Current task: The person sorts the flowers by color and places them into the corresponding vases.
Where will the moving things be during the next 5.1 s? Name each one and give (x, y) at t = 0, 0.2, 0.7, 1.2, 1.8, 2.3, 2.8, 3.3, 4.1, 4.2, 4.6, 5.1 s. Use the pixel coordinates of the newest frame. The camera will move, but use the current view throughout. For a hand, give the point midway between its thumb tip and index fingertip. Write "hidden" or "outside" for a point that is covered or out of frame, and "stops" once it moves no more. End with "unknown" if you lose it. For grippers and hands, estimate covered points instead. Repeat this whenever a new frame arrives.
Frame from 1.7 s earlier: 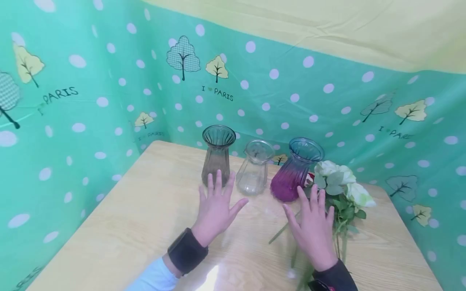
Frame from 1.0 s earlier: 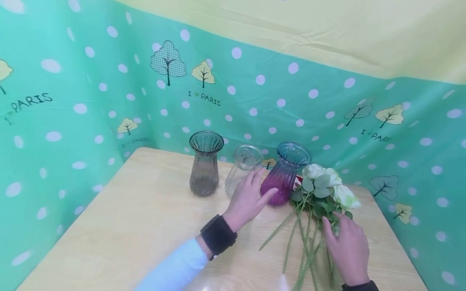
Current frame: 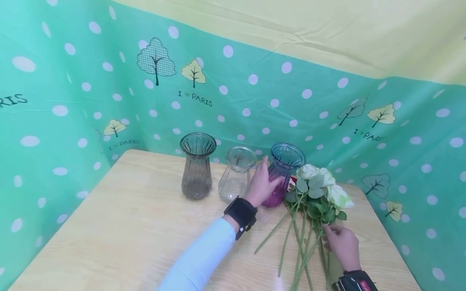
white-green rose: (325, 221) (326, 221) (325, 221) (346, 208) (392, 183) (395, 175) (384, 155) (360, 142) (319, 136) (315, 136) (302, 134) (291, 138)
right hand: (326, 229) (326, 230) (323, 226) (346, 205) (393, 179) (391, 170) (373, 152) (348, 142) (310, 139) (307, 139) (295, 141) (285, 146)

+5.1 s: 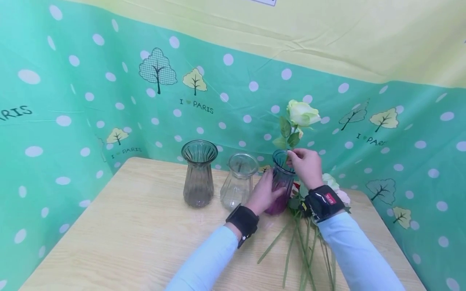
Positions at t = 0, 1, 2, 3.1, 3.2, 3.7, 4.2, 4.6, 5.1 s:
white-green rose: (302, 208) (302, 208) (302, 208) (310, 206) (313, 203) (339, 184) (364, 176) (376, 171) (369, 157)
right hand: (287, 151) (287, 153) (316, 201) (310, 207) (312, 204) (338, 182) (367, 176) (372, 169) (361, 156)

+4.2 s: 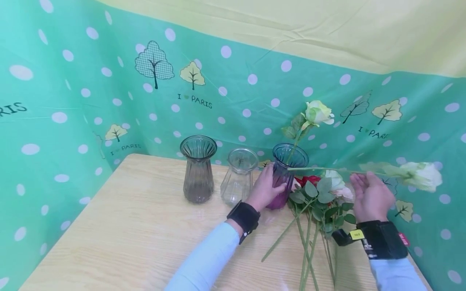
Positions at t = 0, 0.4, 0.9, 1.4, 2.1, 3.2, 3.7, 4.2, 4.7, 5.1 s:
white-green rose: (366, 171) (378, 166) (371, 151) (352, 146) (328, 142) (312, 141) (303, 142) stops
right hand: (369, 171) (374, 163) (363, 150) (345, 145) (323, 144) (306, 142) (294, 147) (309, 147) (325, 183) (313, 207)

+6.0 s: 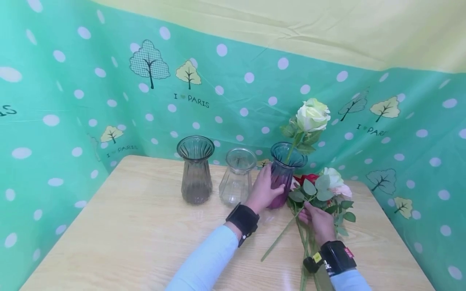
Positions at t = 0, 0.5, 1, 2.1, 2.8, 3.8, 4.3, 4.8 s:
white-green rose: (308, 202) (312, 201) (334, 183) (380, 167) (369, 148) (332, 145) (323, 149) (316, 151)
right hand: (304, 206) (307, 202) (332, 183) (369, 163) (352, 146) (321, 145) (315, 148) (316, 147)

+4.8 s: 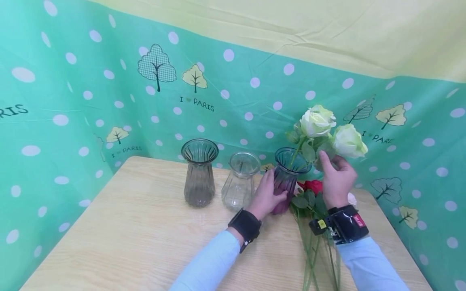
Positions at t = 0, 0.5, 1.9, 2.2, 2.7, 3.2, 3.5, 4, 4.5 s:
pale pink rose: (315, 211) (315, 211) (315, 211) (315, 211) (320, 220) (320, 219) (319, 218) (324, 216) (333, 218)
right hand: (321, 152) (320, 151) (341, 223) (333, 228) (326, 230) (324, 227) (323, 226) (328, 223) (341, 229)

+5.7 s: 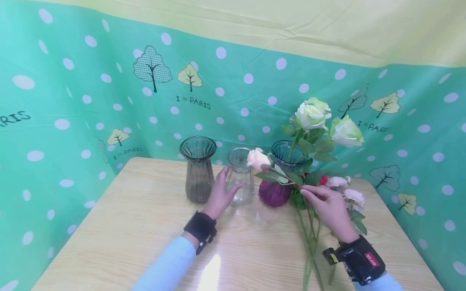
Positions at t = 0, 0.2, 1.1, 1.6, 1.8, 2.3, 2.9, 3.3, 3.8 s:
pale pink rose: (294, 184) (289, 180) (263, 163) (240, 144) (232, 132) (224, 116) (220, 124) (227, 134) (232, 145)
right hand: (301, 190) (294, 188) (268, 170) (245, 148) (237, 137) (228, 120) (225, 129) (230, 139) (234, 150)

